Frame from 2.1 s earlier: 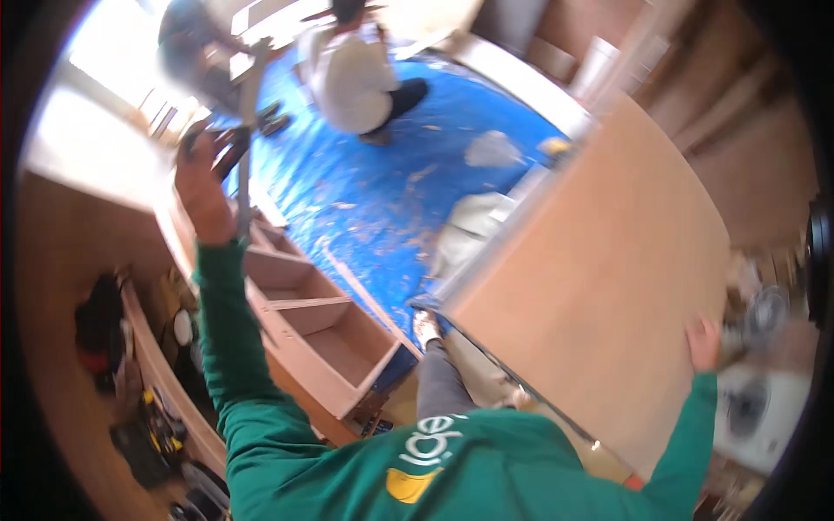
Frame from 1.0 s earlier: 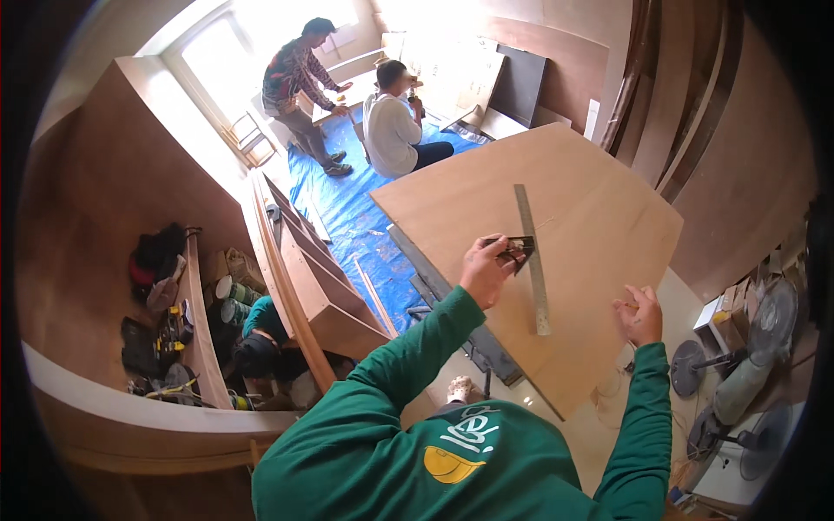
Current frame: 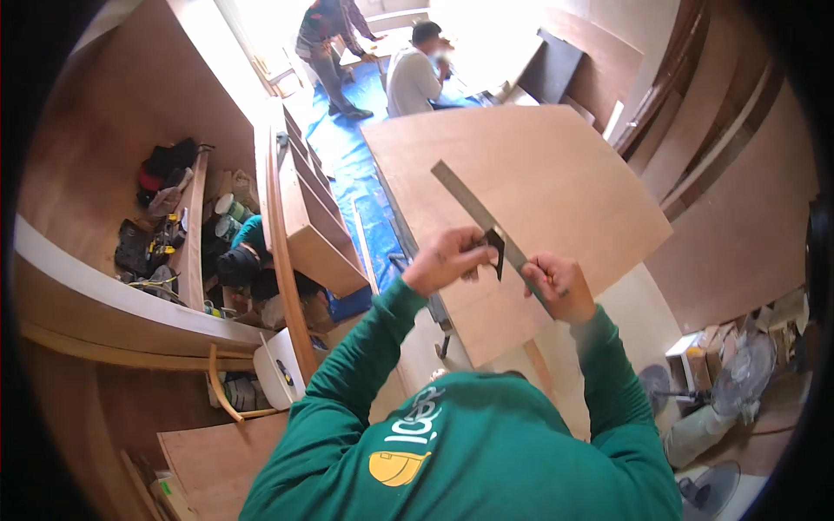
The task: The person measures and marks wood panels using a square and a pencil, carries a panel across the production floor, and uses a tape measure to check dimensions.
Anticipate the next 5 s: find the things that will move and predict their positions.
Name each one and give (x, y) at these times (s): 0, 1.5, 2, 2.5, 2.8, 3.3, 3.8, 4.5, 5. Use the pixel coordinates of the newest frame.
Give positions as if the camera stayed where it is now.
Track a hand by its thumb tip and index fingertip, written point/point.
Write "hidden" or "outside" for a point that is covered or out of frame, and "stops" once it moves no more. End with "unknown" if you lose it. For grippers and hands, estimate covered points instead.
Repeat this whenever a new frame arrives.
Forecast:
combination square with steel blade and black head: (491, 234) (554, 257) (547, 269) (533, 281) (531, 283) (524, 280) (525, 275) (525, 279) (524, 284)
yellow pencil: hidden (586, 241) (577, 249) (572, 262) (567, 266) (562, 269) (558, 266) (562, 268) (558, 275)
left hand: (494, 250)/(490, 253) (548, 272)/(538, 261) (568, 266)/(576, 275) (525, 290)/(545, 294) (518, 296)/(537, 296) (510, 295)/(522, 298) (510, 287)/(520, 292) (516, 292)/(522, 298) (517, 292)/(524, 308)
right hand: (533, 267)/(531, 277) (566, 251)/(573, 260) (559, 248)/(565, 248) (560, 268)/(557, 267) (557, 273)/(553, 271) (559, 274)/(553, 273) (556, 271)/(549, 268) (553, 275)/(549, 273) (554, 280)/(552, 277)

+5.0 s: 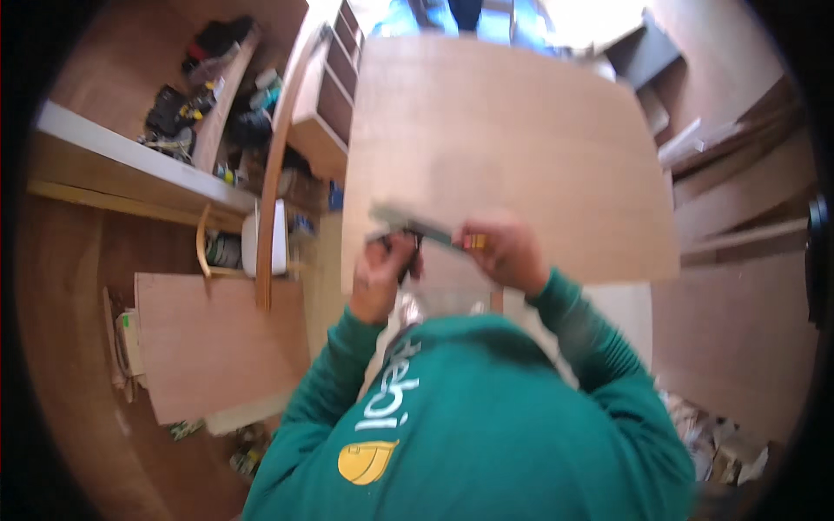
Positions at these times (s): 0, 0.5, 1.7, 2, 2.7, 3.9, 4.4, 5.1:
combination square with steel blade and black head: (424, 232) (417, 240) (373, 283) (376, 272) (350, 285) (319, 253) (286, 267) (282, 270)
yellow pencil: (474, 241) (482, 257) (471, 244) (544, 303) (520, 303) hidden hidden (528, 311)
large plywood panel: (502, 159) (502, 159) (502, 159) (502, 159) (502, 159) (499, 181) (479, 183) (478, 183)
left hand: (404, 237)/(413, 257) (398, 252)/(402, 253) (328, 290)/(345, 291) (311, 286)/(329, 289) (286, 306)/(304, 304) (255, 297)/(272, 289) (241, 316)/(256, 306) (239, 319)/(252, 309)
right hand: (467, 244)/(464, 240) (454, 254)/(456, 247) (427, 249)/(440, 241) (508, 279)/(518, 277) (488, 286)/(497, 288) (545, 295)/(548, 297) (480, 257)/(489, 259) (505, 296)/(511, 298)

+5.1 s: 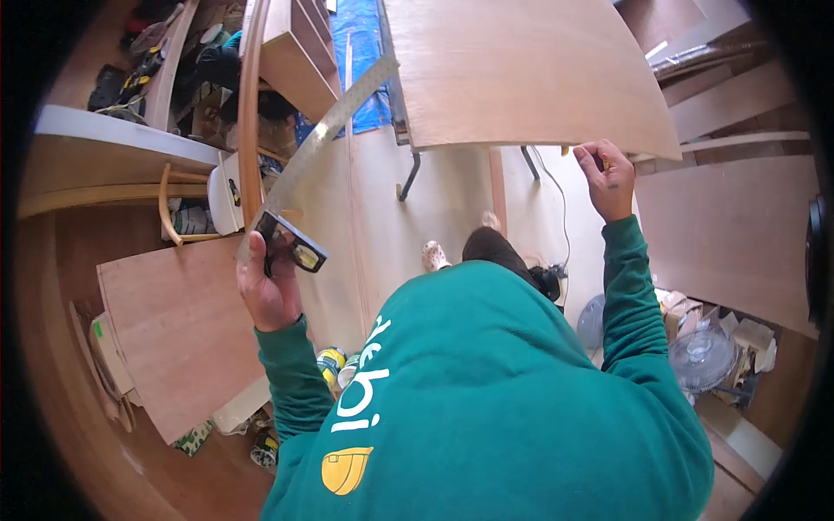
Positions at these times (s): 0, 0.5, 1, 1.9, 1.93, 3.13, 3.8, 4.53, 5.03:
combination square with steel blade and black head: (308, 154) (356, 149) (425, 124) (421, 135) (421, 136) (414, 121) (412, 120) (412, 110) (410, 121)
yellow pencil: (605, 163) (577, 150) (541, 78) (438, 68) (438, 68) (442, 67) (442, 66) (420, 1) (396, 30)
large plywood panel: (521, 52) (512, 38) (508, 24) stops
left hand: (247, 240)/(265, 223) (319, 236)/(330, 217) (431, 184)/(426, 175) (420, 180)/(424, 175) (419, 180)/(423, 175) (416, 174)/(421, 172) (412, 172)/(421, 168) (417, 170)/(420, 169) (419, 170)/(418, 171)
right hand: (580, 150)/(583, 155) (547, 140)/(549, 144) (544, 44)/(506, 78) (424, 79)/(405, 73) (424, 81)/(406, 74) (432, 82)/(409, 69) (431, 80)/(407, 66) (406, 10)/(392, 16) (390, 60)/(391, 64)

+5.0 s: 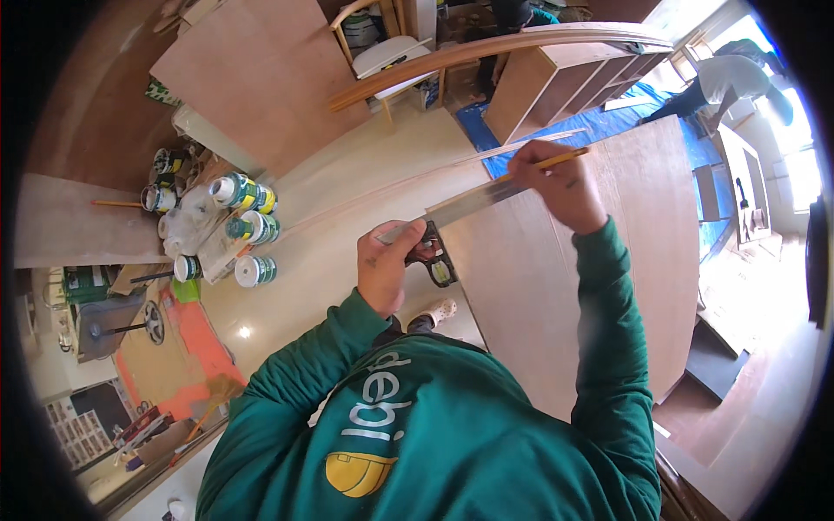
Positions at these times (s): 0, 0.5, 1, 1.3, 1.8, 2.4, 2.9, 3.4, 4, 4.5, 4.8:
combination square with steel blade and black head: (465, 204) (450, 218) (451, 217) (460, 209) (459, 208) (459, 211) (470, 204) stops
yellow pencil: (553, 162) (466, 182) (463, 183) (493, 170) (499, 170) (488, 176) (558, 152) (584, 140) (594, 139) (591, 141) (587, 142)
right hand: (516, 166)/(515, 169) (443, 196)/(449, 195) (438, 200)/(443, 197) (467, 185)/(472, 186) (476, 181)/(481, 183) (462, 190)/(466, 188) (528, 160)/(532, 163) (557, 151)/(559, 151) (570, 146)/(573, 148) (563, 148)/(565, 150) (560, 150)/(562, 153)

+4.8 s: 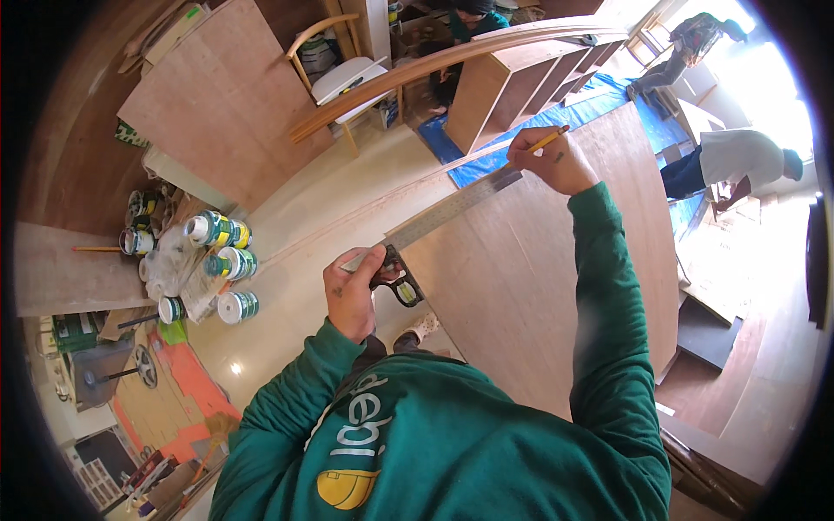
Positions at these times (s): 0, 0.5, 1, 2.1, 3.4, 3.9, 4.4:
combination square with steel blade and black head: (427, 220) (419, 226) (422, 225) (353, 174) (314, 157) (299, 219) hidden
yellow pencil: (540, 145) (466, 180) (486, 173) (609, 295) (378, 307) (409, 356) (405, 356)
left hand: (379, 250)/(384, 251) (380, 250)/(383, 249) (382, 250)/(385, 248) (304, 228)/(324, 219) (257, 174)/(273, 180) (276, 217)/(277, 219) (250, 262)/(251, 256)
right hand: (513, 156)/(516, 158) (439, 195)/(446, 195) (452, 172)/(441, 180) (626, 279)/(598, 275) (377, 291)/(377, 290) (399, 358)/(403, 366) (397, 364)/(401, 367)

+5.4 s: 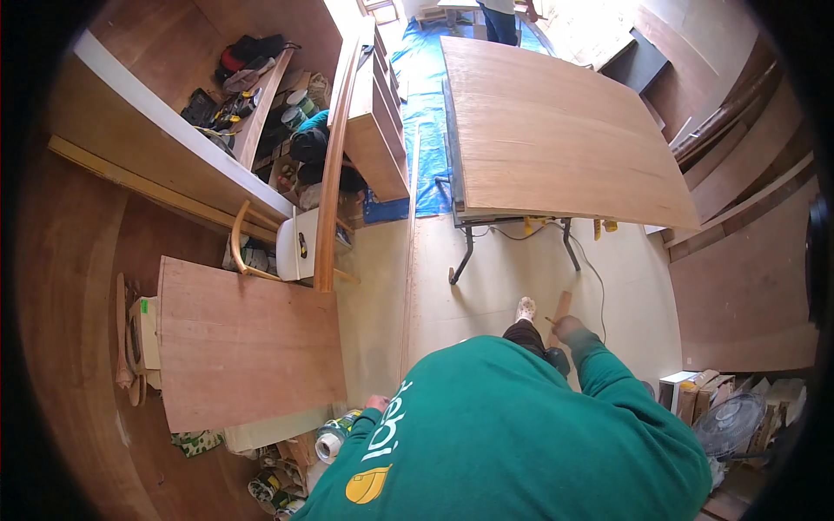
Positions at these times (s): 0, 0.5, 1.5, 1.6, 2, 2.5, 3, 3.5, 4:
combination square with steel blade and black head: hidden (398, 381) (415, 348) (419, 347) (430, 330) (470, 249) (557, 108) (517, 92) (512, 88)
yellow pencil: (551, 322) (555, 318) (556, 313) (557, 313) (551, 304) (586, 329) (584, 343) (591, 333) (605, 361)
left hand: (399, 399)/(394, 397) (403, 382)/(395, 381) (400, 357)/(397, 357) (404, 354)/(402, 354) (416, 335)/(416, 332) (415, 248)/(419, 241) (525, 92)/(524, 97) (485, 75)/(487, 81) (483, 75)/(462, 75)
right hand: (554, 327)/(559, 329) (555, 325)/(563, 327) (552, 317)/(556, 325) (552, 317)/(557, 324) (547, 305)/(551, 308) (577, 332)/(578, 337) (581, 340)/(572, 351) (589, 329)/(576, 339) (598, 356)/(592, 366)

